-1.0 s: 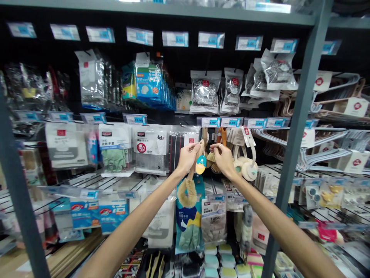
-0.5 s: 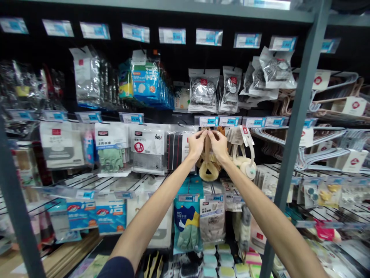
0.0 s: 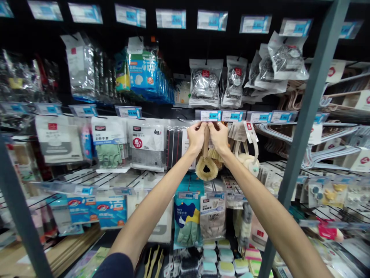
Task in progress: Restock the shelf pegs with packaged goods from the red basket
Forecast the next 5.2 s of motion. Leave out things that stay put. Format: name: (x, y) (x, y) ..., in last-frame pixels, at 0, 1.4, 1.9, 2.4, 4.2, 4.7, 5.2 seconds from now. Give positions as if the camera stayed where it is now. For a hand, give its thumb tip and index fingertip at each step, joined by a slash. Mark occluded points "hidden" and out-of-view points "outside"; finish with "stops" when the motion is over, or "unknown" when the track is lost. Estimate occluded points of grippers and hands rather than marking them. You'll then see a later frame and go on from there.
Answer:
left hand: (206, 122)/(208, 123) (205, 120)/(206, 120) (205, 123)/(207, 125) (205, 126)/(204, 126) (204, 131)/(202, 139) (202, 121)/(202, 124) (198, 119)/(199, 123)
right hand: (209, 121)/(207, 124) (205, 120)/(205, 124) (206, 123)/(205, 125) (204, 129)/(204, 128) unknown

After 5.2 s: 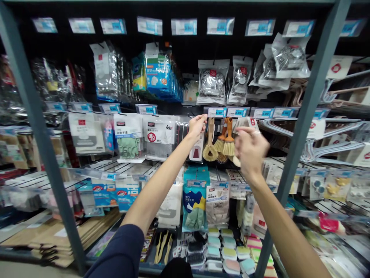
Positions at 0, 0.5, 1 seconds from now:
left hand: (207, 116)/(207, 119) (208, 124)/(208, 129) (206, 156)/(203, 155)
right hand: (229, 125)/(226, 130) (222, 125)/(221, 129) (214, 156)/(216, 156)

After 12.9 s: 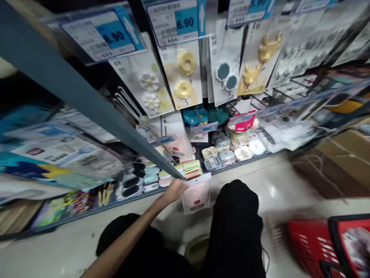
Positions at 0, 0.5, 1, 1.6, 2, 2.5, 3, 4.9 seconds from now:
pink cloth in a flat packet: (197, 195) (202, 167) (198, 167) (189, 153) (179, 150) (175, 145) stops
left hand: (187, 183)/(185, 188) (191, 165)/(192, 168) (182, 156)/(184, 154) (176, 151)/(168, 145) (183, 160)/(166, 149) (179, 155)/(164, 141) (180, 151)/(171, 139) (182, 155)/(171, 154)

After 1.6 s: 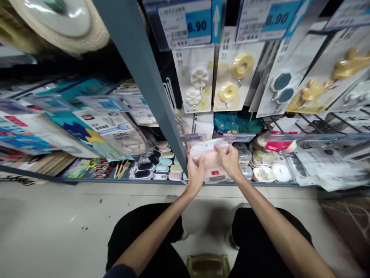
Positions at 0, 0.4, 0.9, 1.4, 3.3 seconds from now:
pink cloth in a flat packet: (211, 161) (202, 154) (200, 149) stops
left hand: (202, 155)/(194, 147) (206, 166)/(192, 150) (202, 159)/(194, 142) (204, 156)/(199, 141) (204, 160)/(193, 156)
right hand: (218, 146)/(220, 151) (210, 141)/(215, 150) (203, 134)/(204, 138) (206, 132)/(205, 134) (210, 150)/(213, 147)

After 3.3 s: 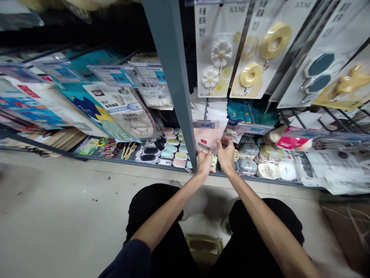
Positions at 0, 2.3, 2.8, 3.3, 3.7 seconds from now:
left hand: (212, 150)/(200, 145) (222, 166)/(218, 148) unknown

